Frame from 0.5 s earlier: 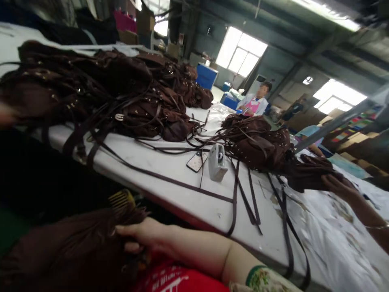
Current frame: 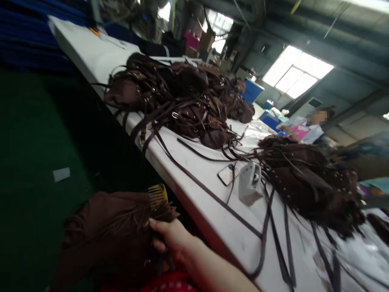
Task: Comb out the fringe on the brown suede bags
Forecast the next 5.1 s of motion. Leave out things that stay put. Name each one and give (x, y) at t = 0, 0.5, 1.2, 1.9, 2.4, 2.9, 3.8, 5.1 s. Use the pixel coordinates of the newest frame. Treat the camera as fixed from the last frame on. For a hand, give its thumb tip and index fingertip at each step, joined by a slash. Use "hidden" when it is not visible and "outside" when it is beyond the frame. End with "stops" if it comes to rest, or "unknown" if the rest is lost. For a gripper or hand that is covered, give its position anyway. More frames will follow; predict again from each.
yellow wide-tooth comb: (159, 203) (166, 203) (167, 208) (169, 210) outside (180, 239) (187, 222) (172, 233)
brown suede fringed bag: (112, 239) (134, 233) (133, 232) (138, 220) outside outside (138, 278) (125, 279)
right hand: (151, 220)/(151, 225) (160, 212)/(165, 233) (161, 208)/(154, 217) (162, 207)/(163, 220) (132, 240)/(134, 261) (168, 234)/(168, 238) (176, 222)/(175, 230) (173, 235)/(174, 243)

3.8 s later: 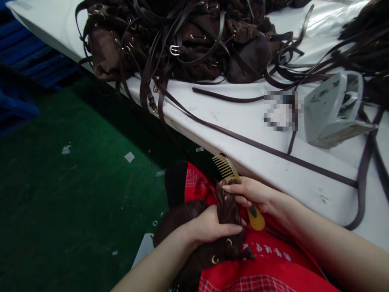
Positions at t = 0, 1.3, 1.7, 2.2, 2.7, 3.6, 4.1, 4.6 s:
yellow wide-tooth comb: (236, 185) (221, 189) (229, 189) (221, 198) (225, 183) (202, 178) (205, 178) (196, 183)
brown suede fringed bag: (201, 239) (192, 234) (191, 233) (189, 232) (185, 227) (191, 241) (187, 228) (190, 229)
left hand: (244, 230)/(247, 213) (241, 237)/(235, 238) (232, 210)/(227, 222) (235, 219)/(234, 233) (239, 218)/(230, 210) (194, 205)/(190, 200) (167, 202)/(165, 196) (178, 205)/(185, 191)
right hand: (222, 187)/(224, 193) (223, 192)/(227, 196) (234, 195)/(237, 201) (230, 202)/(231, 204) (230, 188)/(235, 192) (204, 204)/(200, 195) (196, 193)/(199, 190) (192, 199)/(193, 193)

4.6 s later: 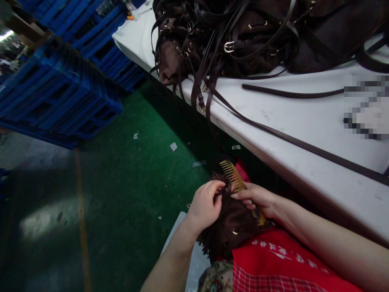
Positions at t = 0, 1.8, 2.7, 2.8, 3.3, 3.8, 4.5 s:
yellow wide-tooth comb: (237, 182) (246, 179) (258, 170) (260, 166) (241, 199) (243, 187) (246, 205)
brown suede fringed bag: (230, 223) (225, 233) (240, 234) (238, 234) (237, 237) (233, 232) (237, 238)
left hand: (220, 198)/(227, 187) (241, 213)/(238, 203) (259, 214)/(260, 217) (256, 213)/(257, 216) (256, 219)/(259, 218) (268, 227)/(271, 227) (242, 212)/(246, 214)
right hand: (233, 197)/(233, 191) (238, 200)/(229, 196) (250, 183)/(242, 179) (254, 179)/(251, 174) (254, 211)/(258, 213) (255, 196)/(254, 196) (264, 219)/(261, 223)

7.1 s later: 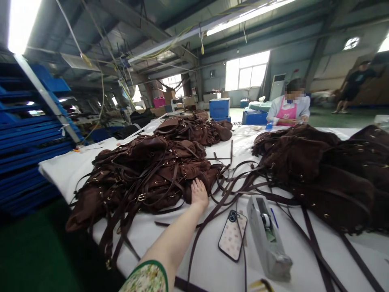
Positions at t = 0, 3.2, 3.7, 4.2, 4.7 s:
yellow wide-tooth comb: (260, 285) (109, 210) (195, 281) outside outside
brown suede fringed bag: (196, 177) hidden outside outside outside

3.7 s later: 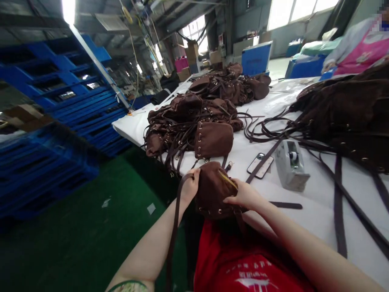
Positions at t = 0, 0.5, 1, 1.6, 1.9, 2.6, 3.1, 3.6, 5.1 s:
yellow wide-tooth comb: (228, 180) (226, 224) (224, 273) (214, 227) (209, 245) (196, 209) (214, 217) (210, 204) (223, 232)
brown suede fringed bag: (216, 191) (207, 220) (198, 247) (196, 251) (195, 254) (185, 284) (206, 277) (184, 277) (203, 278)
left hand: (198, 170)/(200, 175) (151, 217)/(153, 211) (174, 242)/(176, 243) (182, 278)/(183, 246) (177, 270)/(176, 261) (172, 225)/(183, 228) (209, 263)/(207, 252) (191, 248)/(192, 248) (212, 243)/(214, 243)

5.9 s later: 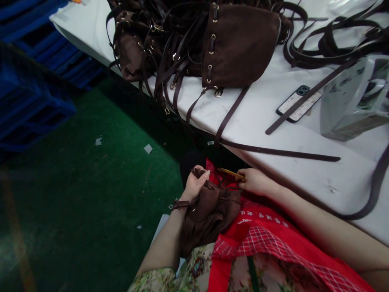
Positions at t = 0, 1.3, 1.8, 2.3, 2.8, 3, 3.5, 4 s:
yellow wide-tooth comb: (233, 174) (214, 174) (216, 165) (213, 182) (211, 188) (211, 187) (216, 179) (223, 185)
brown suede fringed bag: (210, 215) (209, 218) (208, 218) (205, 220) (207, 222) (207, 220) (216, 216) (214, 216)
left hand: (210, 171)/(204, 174) (196, 157)/(211, 163) (224, 194)/(228, 191) (214, 189)/(218, 195) (217, 195)/(219, 199) (217, 194)/(219, 200) (234, 195)/(229, 206) (227, 189)/(224, 197)
right hand: (239, 186)/(239, 185) (204, 186)/(214, 184) (209, 176)/(218, 183) (221, 182)/(224, 183) (219, 192)/(222, 191) (220, 191)/(223, 191) (226, 185)/(226, 185) (233, 187)/(237, 191)

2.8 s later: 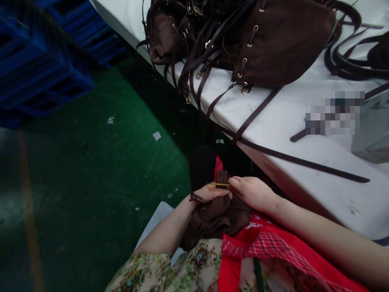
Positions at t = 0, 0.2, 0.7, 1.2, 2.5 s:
yellow wide-tooth comb: (222, 185) (222, 184) (226, 177) (236, 184) hidden
brown suede fringed bag: (216, 217) (216, 216) (226, 213) (224, 213) (231, 216)
left hand: (230, 193)/(230, 198) (231, 192)/(230, 198) (248, 197)/(240, 206) (242, 189)/(235, 197) (249, 198)/(238, 208)
right hand: (231, 191)/(234, 191) (232, 190)/(234, 191) (236, 186)/(235, 186) (248, 188)/(250, 193) unknown

